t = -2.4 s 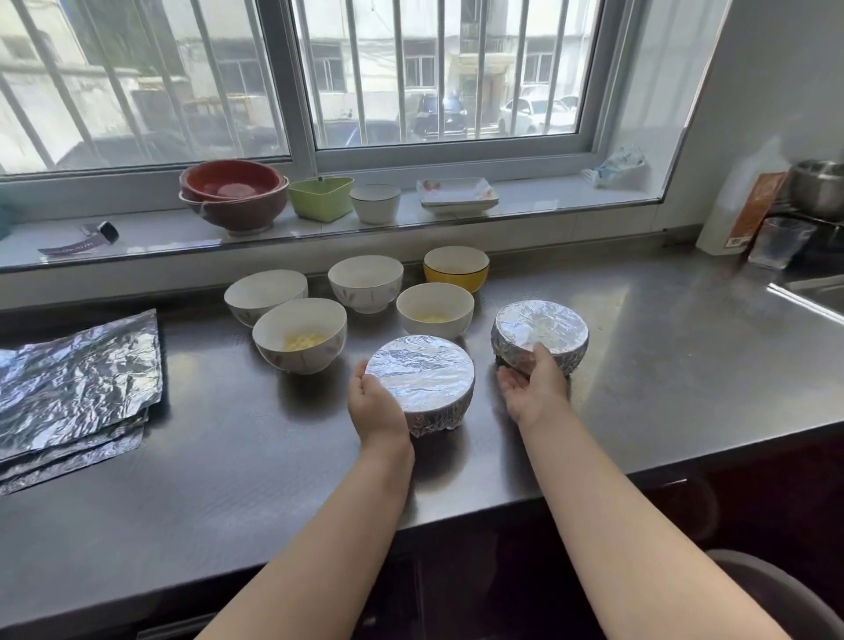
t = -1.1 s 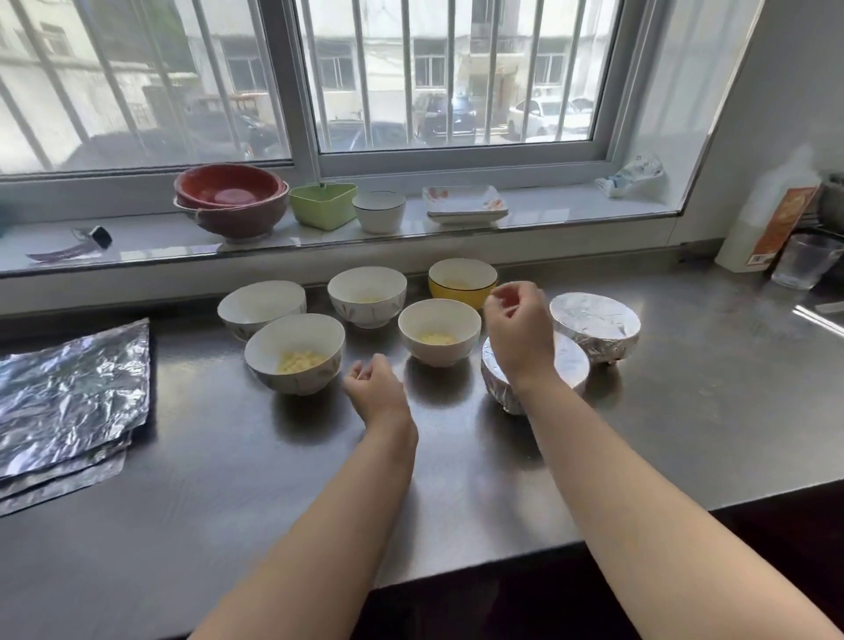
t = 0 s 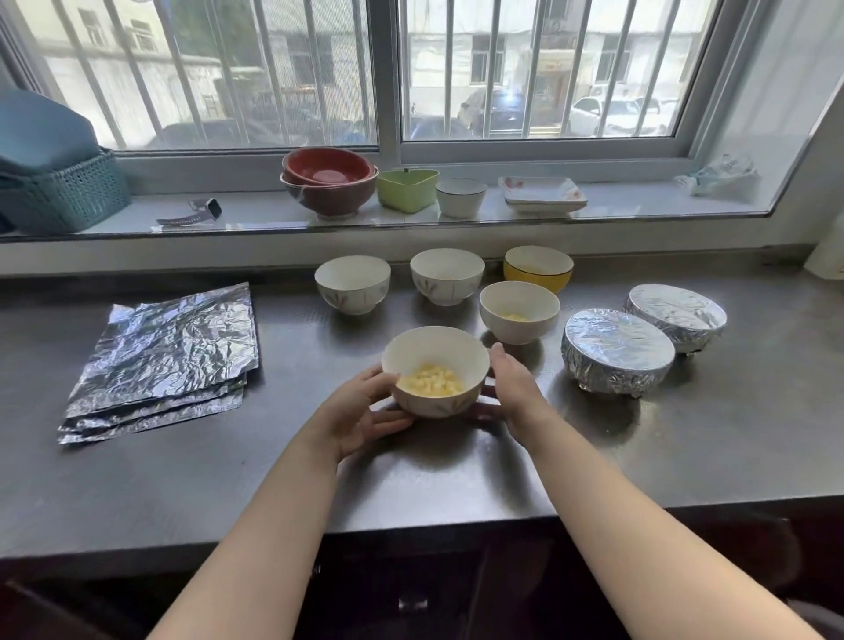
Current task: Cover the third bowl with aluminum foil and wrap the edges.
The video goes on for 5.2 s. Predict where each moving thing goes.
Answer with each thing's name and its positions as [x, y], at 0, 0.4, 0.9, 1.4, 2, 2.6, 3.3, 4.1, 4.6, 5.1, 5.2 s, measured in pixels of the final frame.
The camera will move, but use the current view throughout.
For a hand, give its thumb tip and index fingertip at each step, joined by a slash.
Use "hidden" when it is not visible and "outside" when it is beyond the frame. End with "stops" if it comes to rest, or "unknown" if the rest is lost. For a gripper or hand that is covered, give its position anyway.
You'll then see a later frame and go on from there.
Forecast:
white patterned bowl with yellow food: [435, 372] [432, 395] [424, 395] [424, 395] [424, 395] [424, 395] [424, 395] hidden hidden hidden hidden
aluminum foil sheet: [171, 347] [171, 347] [171, 347] [183, 354] [175, 352] [364, 258] [439, 353] [434, 390] stops
left hand: [403, 380]/[410, 365] [391, 387]/[402, 386] [259, 377]/[244, 344] [257, 363]/[253, 367] [237, 321]/[243, 330] [385, 279]/[383, 279] [430, 382]/[437, 384] [424, 387]/[432, 364] [428, 379]/[417, 349] [421, 370]/[415, 340] [419, 369]/[413, 340]
right hand: [493, 345]/[470, 354] [491, 370]/[475, 378] [462, 351]/[460, 354] [460, 350]/[459, 353] [461, 346]/[460, 346] [470, 334]/[476, 308] [491, 373]/[478, 368] [434, 391]/[444, 383] [439, 371]/[444, 341] [436, 371]/[433, 343] [435, 369]/[432, 342]

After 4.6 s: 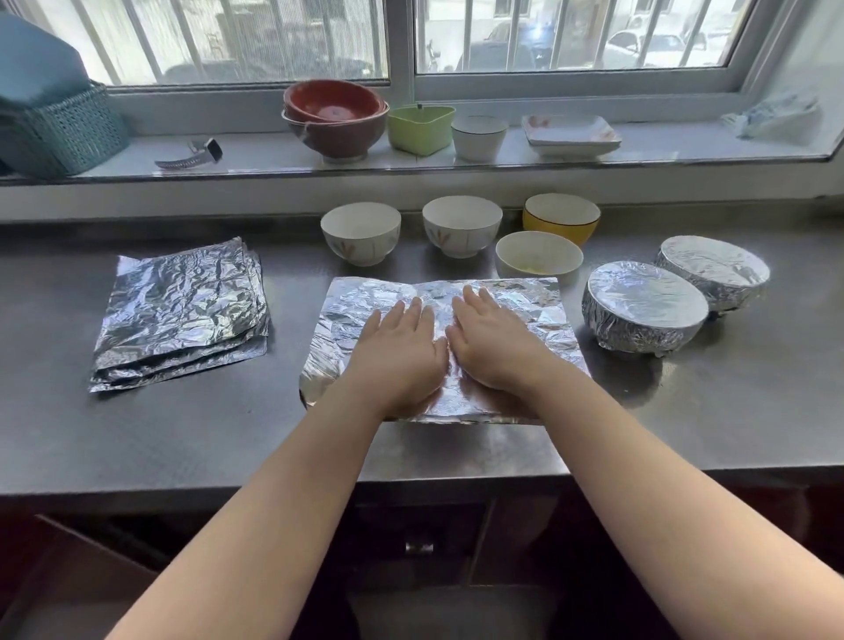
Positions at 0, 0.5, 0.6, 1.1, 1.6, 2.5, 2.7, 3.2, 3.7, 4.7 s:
left hand: [438, 333]/[427, 301] [431, 323]/[425, 292] [429, 323]/[423, 292] [427, 314]/[422, 283] [429, 320]/[424, 288] [430, 301]/[426, 266] [444, 314]/[443, 281] [460, 384]/[432, 292] [447, 394]/[443, 294] [439, 393]/[375, 295]
right hand: [450, 325]/[457, 293] [446, 324]/[445, 295] [445, 323]/[443, 294] [444, 315]/[443, 287] [443, 321]/[442, 291] [460, 291]/[454, 267] [458, 316]/[454, 289] [438, 343]/[448, 286] [457, 399]/[443, 289] [459, 397]/[503, 296]

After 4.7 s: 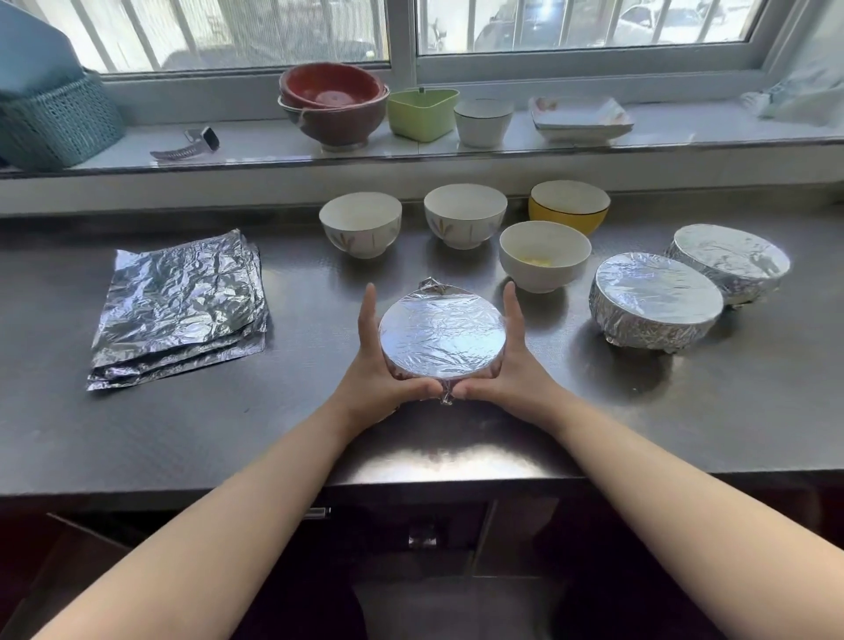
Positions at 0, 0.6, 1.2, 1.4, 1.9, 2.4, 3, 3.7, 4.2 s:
white patterned bowl with yellow food: [442, 346] [441, 349] [428, 349] [428, 351] [447, 349] [456, 351] [462, 361] [458, 363] [453, 362]
aluminum foil sheet: [442, 335] [441, 337] [432, 338] [432, 339] [450, 337] [461, 345] [469, 352] stops
left hand: [439, 393]/[373, 291] [420, 393]/[376, 295] [438, 290]/[448, 284] [428, 291]/[442, 292] [429, 307]/[434, 291] [450, 309]/[440, 292] [464, 321]/[456, 288] stops
right hand: [461, 396]/[506, 292] [457, 415]/[499, 281] [423, 375]/[457, 269] [422, 376]/[458, 274] [426, 348]/[455, 281] [442, 283]/[431, 284] [473, 312]/[463, 316] [491, 298]/[473, 308] [487, 318]/[462, 313]

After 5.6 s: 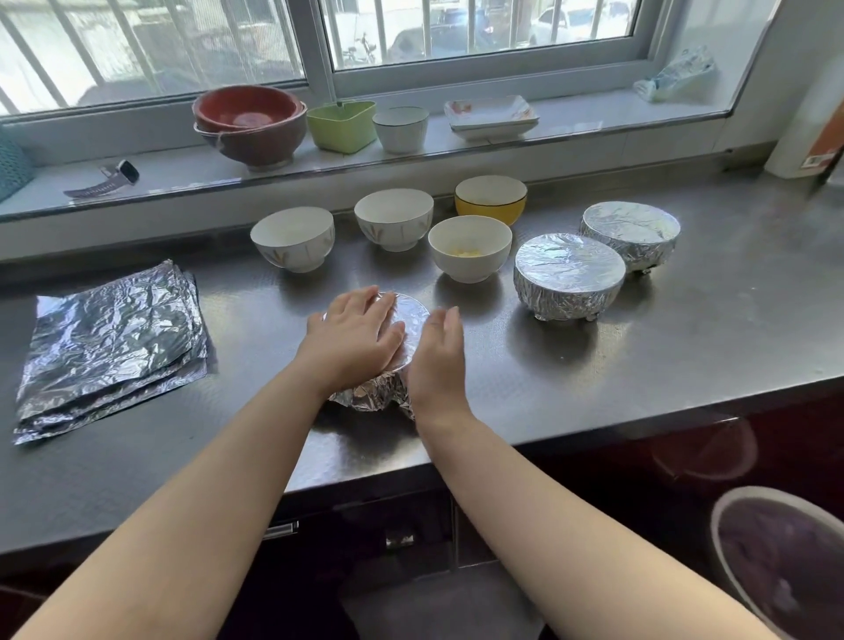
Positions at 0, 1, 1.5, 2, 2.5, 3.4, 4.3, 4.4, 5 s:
left hand: [397, 320]/[391, 288] [386, 297]/[377, 273] [385, 305]/[381, 281] [388, 309]/[382, 285] [386, 309]/[380, 284] [378, 304]/[367, 284] [384, 306]/[373, 276] [394, 301]/[393, 268] [402, 313]/[411, 287]
right hand: [436, 308]/[447, 303] [409, 305]/[436, 289] [424, 332]/[441, 316] [461, 312]/[442, 319] [426, 324]/[439, 308] [437, 333]/[452, 314] [463, 303]/[480, 291] [438, 307]/[457, 287] [410, 331]/[441, 305]

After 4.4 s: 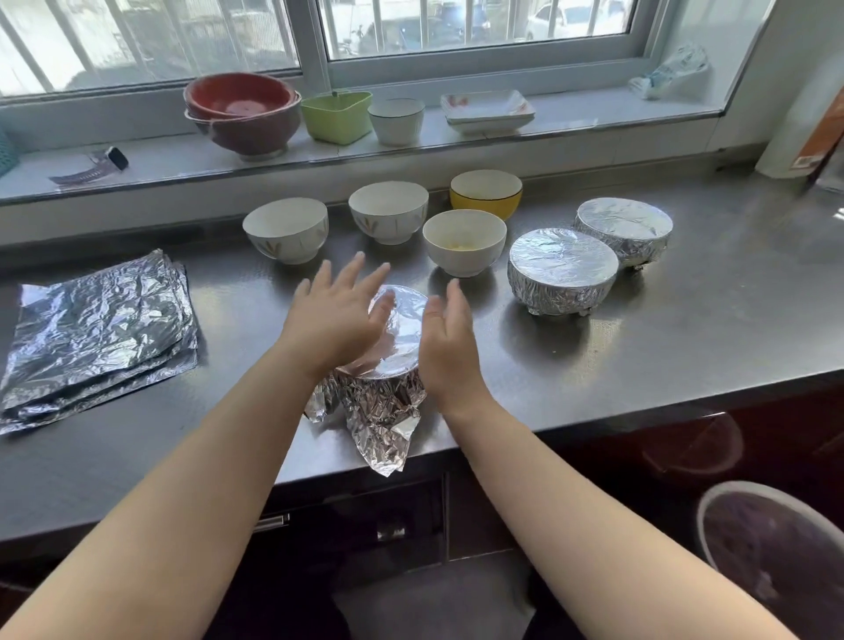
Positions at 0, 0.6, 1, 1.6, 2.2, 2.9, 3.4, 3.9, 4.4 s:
left hand: [388, 293]/[387, 260] [396, 305]/[405, 279] [388, 304]/[394, 279] [389, 307]/[387, 281] [383, 307]/[382, 282] [359, 292]/[363, 289] [340, 303]/[344, 287] [392, 305]/[399, 280] [391, 306]/[399, 279]
right hand: [432, 299]/[451, 280] [403, 323]/[435, 298] [412, 314]/[424, 295] [414, 317]/[445, 299] [422, 318]/[442, 304] [444, 300]/[424, 299] [496, 287]/[472, 299] [421, 308]/[442, 293] [440, 324]/[442, 303]

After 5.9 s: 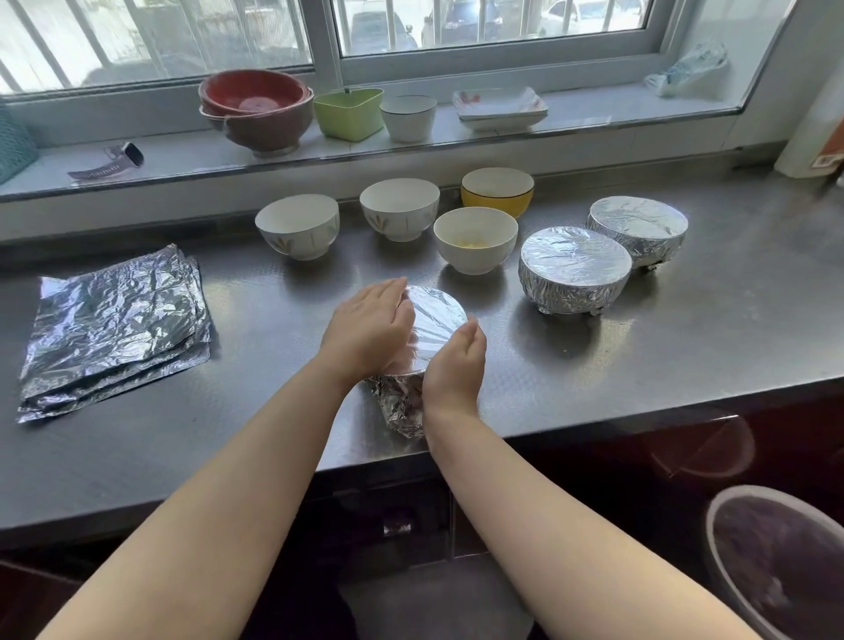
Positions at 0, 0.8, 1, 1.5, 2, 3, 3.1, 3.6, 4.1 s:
left hand: [401, 299]/[400, 276] [375, 286]/[372, 269] [397, 293]/[399, 274] [397, 295]/[399, 281] [395, 295]/[397, 305] [424, 295]/[435, 278] [423, 293]/[434, 277] [419, 290]/[428, 277] [401, 278]/[400, 309]
right hand: [469, 322]/[466, 318] [505, 275]/[486, 276] [453, 285]/[447, 293] [476, 312]/[465, 297] [490, 309]/[439, 317] [461, 311]/[474, 295] [464, 311]/[472, 292] [471, 316]/[456, 316] [483, 287]/[440, 318]

